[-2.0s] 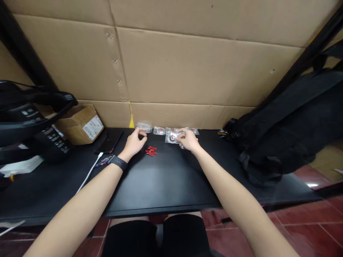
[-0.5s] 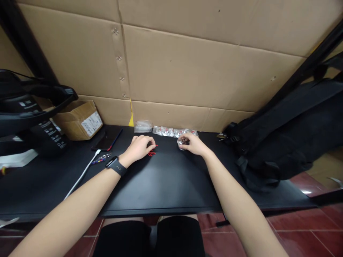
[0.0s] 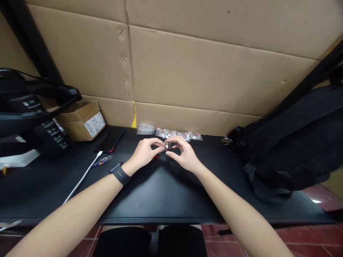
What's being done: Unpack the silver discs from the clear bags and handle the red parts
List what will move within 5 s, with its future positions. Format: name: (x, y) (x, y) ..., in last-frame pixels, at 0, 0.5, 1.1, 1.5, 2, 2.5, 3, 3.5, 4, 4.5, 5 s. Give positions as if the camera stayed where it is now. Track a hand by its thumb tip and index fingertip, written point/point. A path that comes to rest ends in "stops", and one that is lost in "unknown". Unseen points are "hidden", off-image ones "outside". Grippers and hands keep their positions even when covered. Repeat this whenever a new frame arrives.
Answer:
silver disc: (168, 146) (166, 145) (166, 147) (167, 149) (167, 150) (171, 156) (173, 160) stops
silver disc: hidden hidden hidden hidden hidden hidden hidden (186, 148) (183, 145) (166, 145) (167, 145)
small red pin: (163, 146) (164, 147) (166, 147) (166, 149) (167, 151) (172, 153) (175, 157) stops
left hand: (165, 148)/(165, 147) (165, 147)/(166, 148) (165, 149)/(165, 150) (166, 149)/(166, 151) (165, 150)/(165, 149) (168, 157)/(170, 154) (152, 148)/(155, 147) (153, 150)/(153, 154) (161, 147)/(160, 146) (167, 146)/(165, 140) (167, 144)/(164, 139)
right hand: (167, 153)/(167, 142) (164, 154)/(168, 142) (168, 149)/(168, 151) (167, 152)/(166, 153) (169, 151)/(169, 153) (172, 151)/(172, 154) (175, 154)/(175, 156) (186, 154)/(184, 147) (184, 151)/(182, 140) (166, 153)/(168, 144) (166, 154)/(171, 144)

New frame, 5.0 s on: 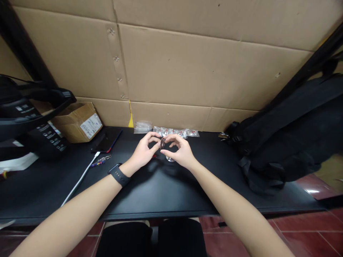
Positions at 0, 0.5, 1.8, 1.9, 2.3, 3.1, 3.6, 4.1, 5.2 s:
silver disc: (170, 158) (170, 158) (170, 158) (170, 158) (170, 158) (171, 157) (172, 157) (168, 147) (177, 141)
silver disc: (162, 143) (162, 144) (160, 158) (160, 158) (160, 158) (162, 158) (163, 159) (166, 148) (175, 141)
small red pin: (173, 156) (173, 156) (173, 156) (173, 156) (173, 156) (173, 153) (174, 153) (171, 147) (179, 141)
small red pin: (161, 141) (162, 144) (163, 155) (163, 155) (163, 155) (163, 155) (161, 157) (163, 148) hidden
left hand: (162, 143)/(160, 138) (160, 145)/(160, 139) (159, 148)/(159, 143) (150, 143)/(150, 139) (142, 138)/(141, 133) (162, 153)/(167, 149) (163, 159)/(166, 161) (164, 148)/(163, 149) (157, 153)/(159, 151)
right hand: (162, 152)/(166, 142) (162, 148)/(167, 144) (174, 149)/(174, 149) (174, 149)/(174, 150) (174, 151)/(174, 151) (174, 158)/(171, 156) (175, 156)/(173, 157) (170, 147)/(170, 150) (173, 148)/(171, 136)

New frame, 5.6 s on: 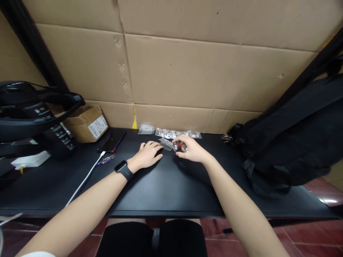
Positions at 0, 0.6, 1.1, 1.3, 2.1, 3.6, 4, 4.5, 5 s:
silver disc: (177, 146) (177, 151) (178, 153) (180, 150) (170, 152) (164, 149) (165, 146) stops
silver disc: (176, 146) (176, 152) (177, 153) (178, 151) (169, 152) (163, 150) (164, 145) stops
left hand: (162, 156)/(165, 149) (164, 167)/(169, 160) (163, 165)/(170, 159) (164, 165)/(171, 160) (168, 169)/(174, 164) (160, 147)/(158, 149) (159, 150)/(158, 151) (160, 147)/(160, 143) (160, 146)/(159, 138)
right hand: (177, 155)/(172, 144) (177, 158)/(173, 150) (173, 160)/(176, 156) (174, 159)/(176, 155) (174, 160)/(173, 156) (172, 154)/(174, 150) (170, 151)/(172, 152) (168, 155)/(165, 149) (169, 148)/(169, 138)

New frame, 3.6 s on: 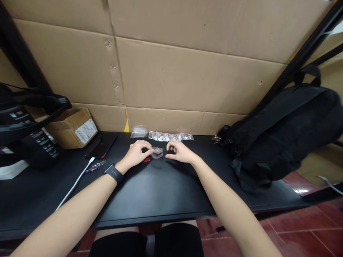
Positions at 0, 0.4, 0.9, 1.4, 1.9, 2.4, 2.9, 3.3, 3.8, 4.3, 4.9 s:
silver disc: (158, 152) (159, 149) (159, 148) (160, 147) (186, 139) (181, 138) hidden hidden hidden hidden hidden
silver disc: (156, 153) (158, 149) (158, 148) (158, 147) (185, 139) (180, 138) hidden hidden hidden hidden hidden
small clear plastic bag: (157, 152) (159, 148) (159, 152) (160, 148) (185, 139) (181, 138) (185, 138) stops
silver disc: hidden hidden hidden hidden (178, 150) (178, 150) (177, 149) (169, 146) (157, 148) stops
small red pin: hidden hidden hidden hidden hidden hidden (148, 154) (152, 146) (154, 148) stops
left hand: (154, 150)/(152, 153) (153, 153)/(152, 154) (153, 150)/(154, 146) (154, 149)/(152, 141) (145, 143)/(144, 137) (145, 152)/(146, 153) (147, 153)/(146, 155) (152, 146)/(151, 148) (156, 148)/(151, 147) (157, 150)/(152, 143) (155, 149)/(152, 143)
right hand: (166, 157)/(168, 152) (164, 154)/(166, 155) (162, 158)/(159, 153) (163, 151)/(163, 141) (190, 140)/(190, 138) (185, 143)/(182, 140) (176, 154)/(174, 149) (168, 152)/(167, 145) (157, 154)/(157, 145) (156, 156)/(156, 146) (157, 153)/(159, 145)

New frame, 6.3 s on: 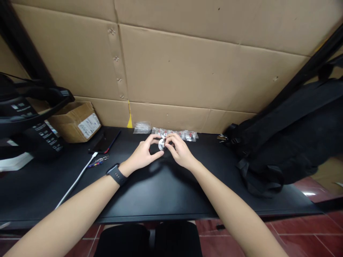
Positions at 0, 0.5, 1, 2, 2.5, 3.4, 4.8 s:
silver disc: (162, 144) (163, 150) (163, 151) (167, 154) stops
silver disc: hidden hidden hidden hidden (179, 147) (179, 146) (159, 146)
small red pin: hidden hidden hidden (146, 150) (146, 150) (147, 145) (156, 146)
left hand: (163, 152)/(162, 139) (163, 154)/(163, 136) (158, 154)/(163, 142) (142, 136)/(141, 143) (144, 140)/(142, 148) (149, 144)/(149, 146) (161, 147)/(161, 148)
right hand: (167, 144)/(166, 147) (168, 144)/(167, 146) (168, 146)/(167, 148) (170, 148)/(171, 149) (179, 152)/(176, 146) (178, 150)/(177, 146) (157, 153)/(162, 145)

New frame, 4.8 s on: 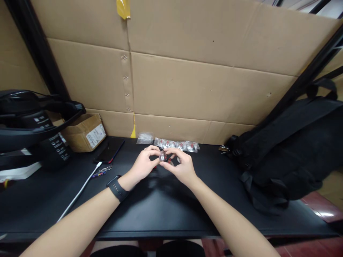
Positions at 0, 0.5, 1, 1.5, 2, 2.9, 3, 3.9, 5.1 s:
silver disc: (163, 156) (162, 157) (165, 156) (166, 158) (166, 161) (165, 170) (166, 170) (167, 153) (163, 155)
small red pin: (160, 157) (160, 157) (163, 158) (163, 159) (160, 164) (155, 173) (155, 170) (160, 153) (162, 154)
left hand: (164, 158)/(165, 159) (162, 157)/(162, 158) (162, 158)/(163, 159) (163, 159)/(165, 160) (164, 159)/(168, 152) (154, 173)/(153, 176) (155, 169)/(154, 172) (163, 156)/(161, 153) (164, 154)/(164, 156)
right hand: (161, 164)/(165, 156) (165, 158)/(163, 157) (167, 159)/(164, 161) (167, 161)/(167, 163) (167, 160)/(166, 162) (168, 177)/(161, 171) (169, 177)/(161, 171) (169, 157)/(172, 150) (161, 163)/(165, 155)

